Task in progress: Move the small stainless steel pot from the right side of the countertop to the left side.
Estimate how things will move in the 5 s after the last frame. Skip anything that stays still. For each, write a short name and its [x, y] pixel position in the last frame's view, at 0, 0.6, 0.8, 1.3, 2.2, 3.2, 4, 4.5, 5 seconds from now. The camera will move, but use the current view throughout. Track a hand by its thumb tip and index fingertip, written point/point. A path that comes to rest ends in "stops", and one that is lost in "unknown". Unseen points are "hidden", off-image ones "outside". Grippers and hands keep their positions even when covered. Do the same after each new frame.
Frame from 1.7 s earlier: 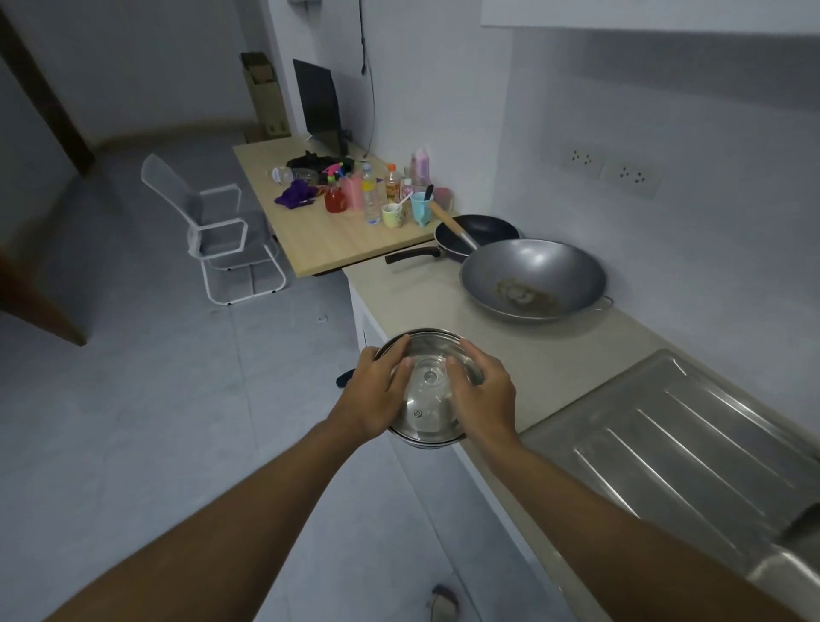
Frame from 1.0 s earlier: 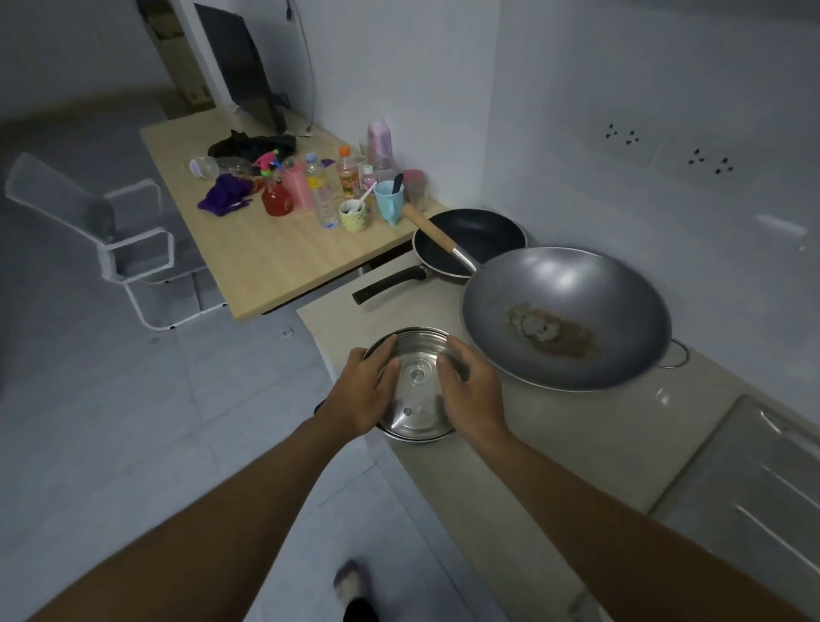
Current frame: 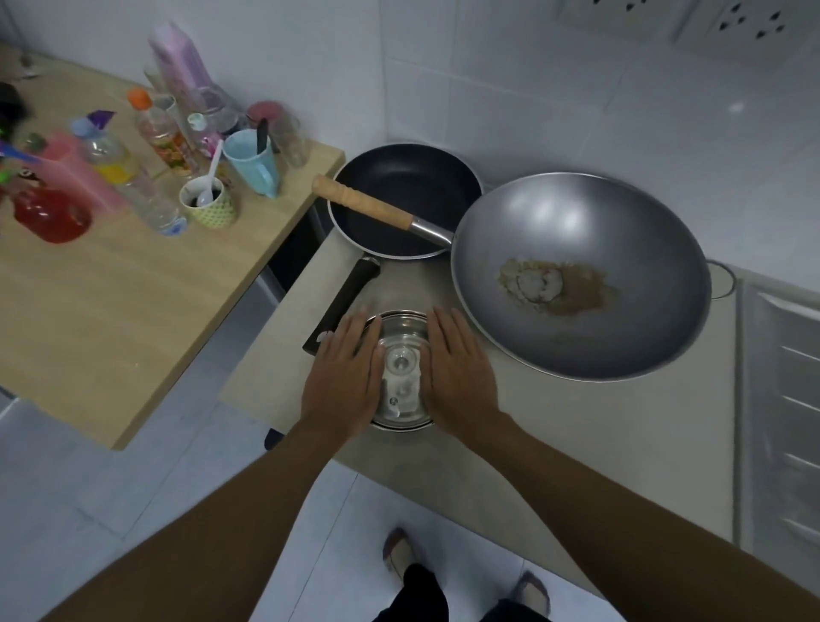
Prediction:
small stainless steel saucepan: [401, 371] [404, 296] [404, 290] [403, 289] [457, 328] hidden hidden hidden hidden
left hand: [387, 348]/[375, 324] [384, 281]/[385, 253] [385, 275]/[386, 248] [385, 269]/[388, 243] [747, 362]/[718, 312] unknown
right hand: [427, 350]/[437, 313] [430, 281]/[444, 252] [431, 274]/[445, 248] [429, 272]/[444, 244] outside unknown

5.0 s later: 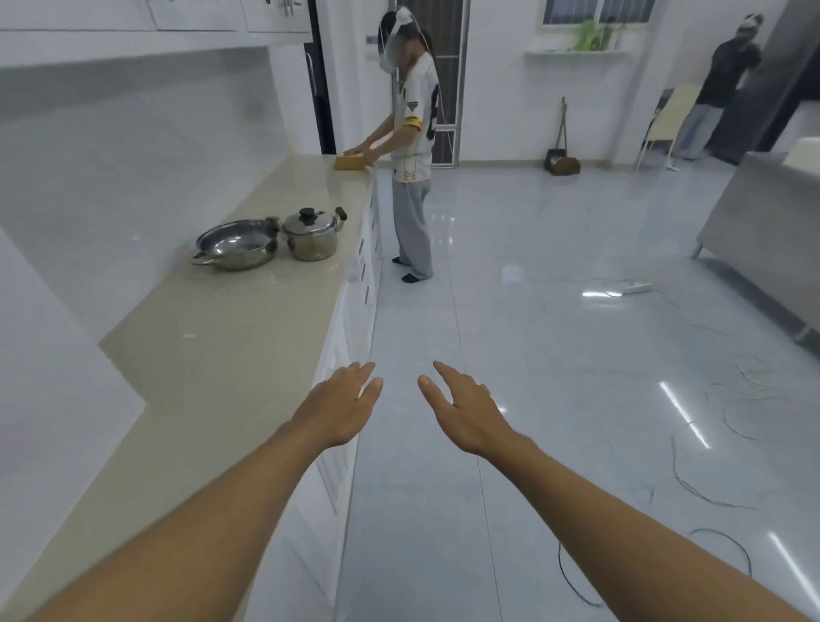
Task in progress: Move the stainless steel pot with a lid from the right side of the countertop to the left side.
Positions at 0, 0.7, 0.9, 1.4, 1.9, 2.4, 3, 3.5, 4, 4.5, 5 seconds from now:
stainless steel pot with black-knobbed lid: [311, 235] [311, 235] [311, 235] [311, 235] [311, 235] [311, 231] [313, 234] [305, 242] [294, 299] [303, 431] outside
left hand: [379, 378]/[372, 360] [374, 254]/[369, 250] [365, 235]/[362, 232] [358, 208]/[352, 207] [315, 208]/[306, 203] [278, 222]/[271, 223] [282, 238]/[269, 227] [289, 250]/[262, 242] [294, 311]/[260, 310] [357, 455]/[313, 485] outside
right hand: [424, 378]/[435, 361] [406, 252]/[414, 250] [400, 236]/[408, 235] [386, 200]/[391, 202] [351, 198]/[356, 196] [332, 213]/[334, 206] [332, 216]/[323, 204] [314, 214]/[300, 206] [287, 254]/[264, 250] [258, 359]/[221, 370] outside

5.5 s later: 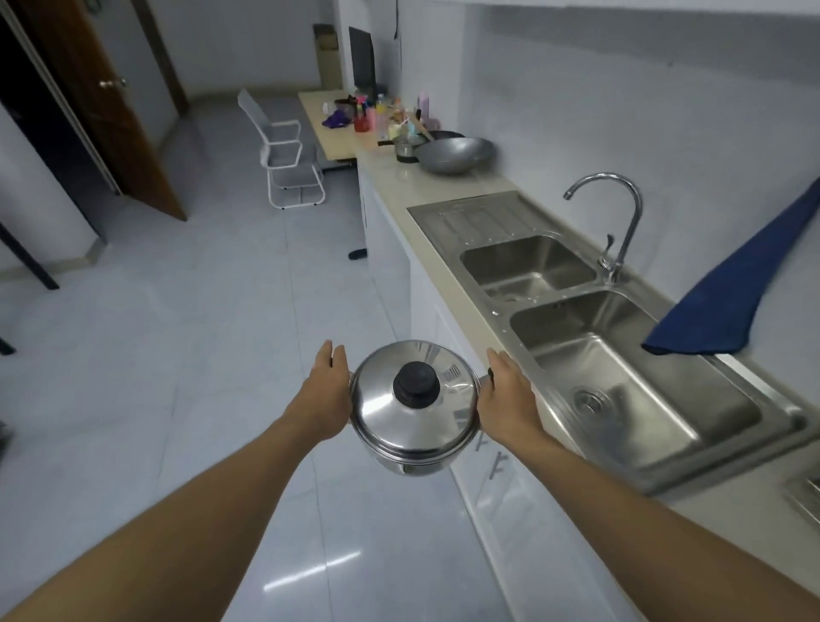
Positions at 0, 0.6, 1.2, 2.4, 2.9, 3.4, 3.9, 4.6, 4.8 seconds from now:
stainless steel pot with black-knobbed lid: [415, 405] [400, 277] [373, 210] [373, 155] [380, 152] [386, 144] [384, 135] stops
left hand: [341, 395]/[333, 344] [350, 268]/[342, 237] [336, 204]/[331, 178] [355, 154]/[356, 136] [364, 152]/[370, 139] [381, 141]/[384, 138] [390, 136]/[399, 136] stops
right hand: [488, 377]/[492, 348] [452, 257]/[452, 244] [415, 199]/[418, 198] [403, 155]/[412, 151] [408, 158]/[416, 156] [408, 150]/[420, 151] [400, 141]/[409, 145] stops

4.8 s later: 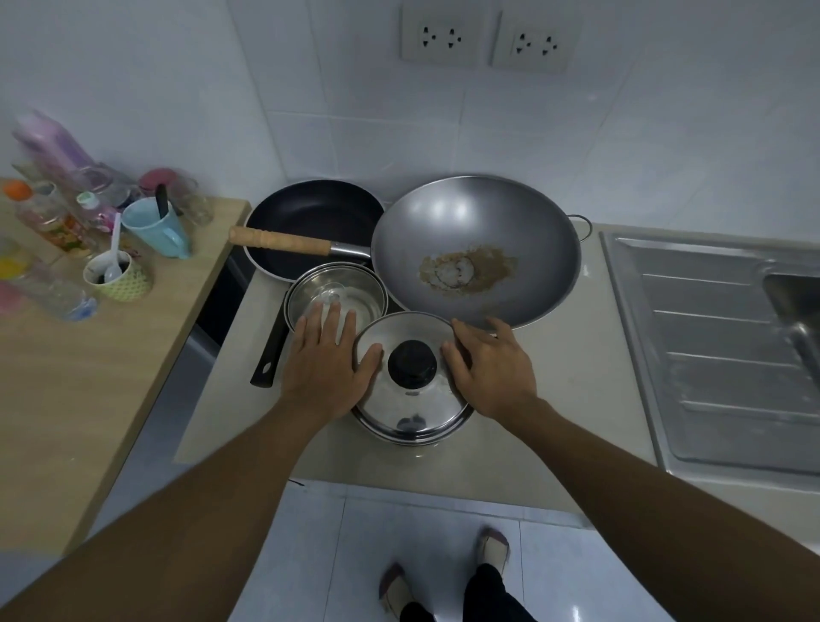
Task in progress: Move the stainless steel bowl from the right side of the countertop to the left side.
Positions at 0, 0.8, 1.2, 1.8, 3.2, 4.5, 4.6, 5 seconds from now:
stainless steel pot with black-knobbed lid: [411, 378] [393, 376] stops
left hand: [377, 346]/[349, 310] [693, 350]/[657, 303] outside outside outside outside outside outside
right hand: [451, 342]/[461, 326] [785, 382]/[784, 356] outside outside outside outside outside outside

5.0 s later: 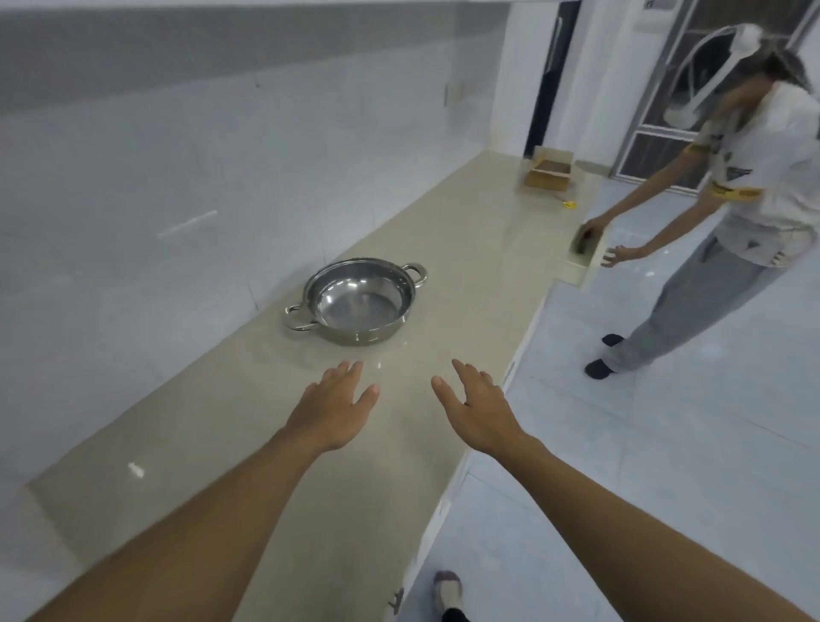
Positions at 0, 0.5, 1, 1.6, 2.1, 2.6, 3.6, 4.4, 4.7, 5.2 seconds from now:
stainless steel bowl with two loop handles: [360, 301] [360, 301] [360, 300] [357, 325] [322, 394] outside hidden hidden hidden hidden
left hand: [373, 384]/[360, 359] [357, 313]/[343, 301] [326, 316]/[300, 294] [312, 342]/[294, 331] [267, 431]/[229, 414] outside unknown
right hand: [436, 378]/[454, 359] [412, 305]/[418, 294] [394, 286]/[399, 260] [400, 300]/[392, 281] [366, 345]/[352, 324] [257, 536]/[225, 508] unknown

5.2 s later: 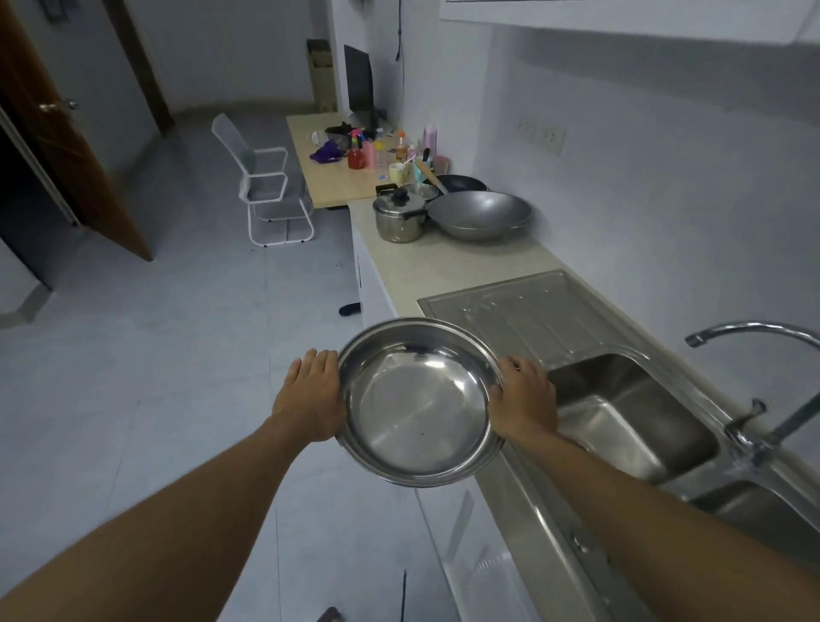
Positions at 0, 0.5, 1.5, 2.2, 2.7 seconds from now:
stainless steel bowl with two loop handles: [418, 401] [380, 318] [434, 261] stops
left hand: [346, 395]/[341, 361] [331, 304]/[329, 275] [404, 250]/[414, 219] [409, 249]/[428, 225] [419, 243]/[430, 225]
right hand: [497, 387]/[498, 365] [442, 315]/[449, 300] [473, 275]/[489, 266] [462, 274]/[483, 269] [458, 264]/[486, 265]

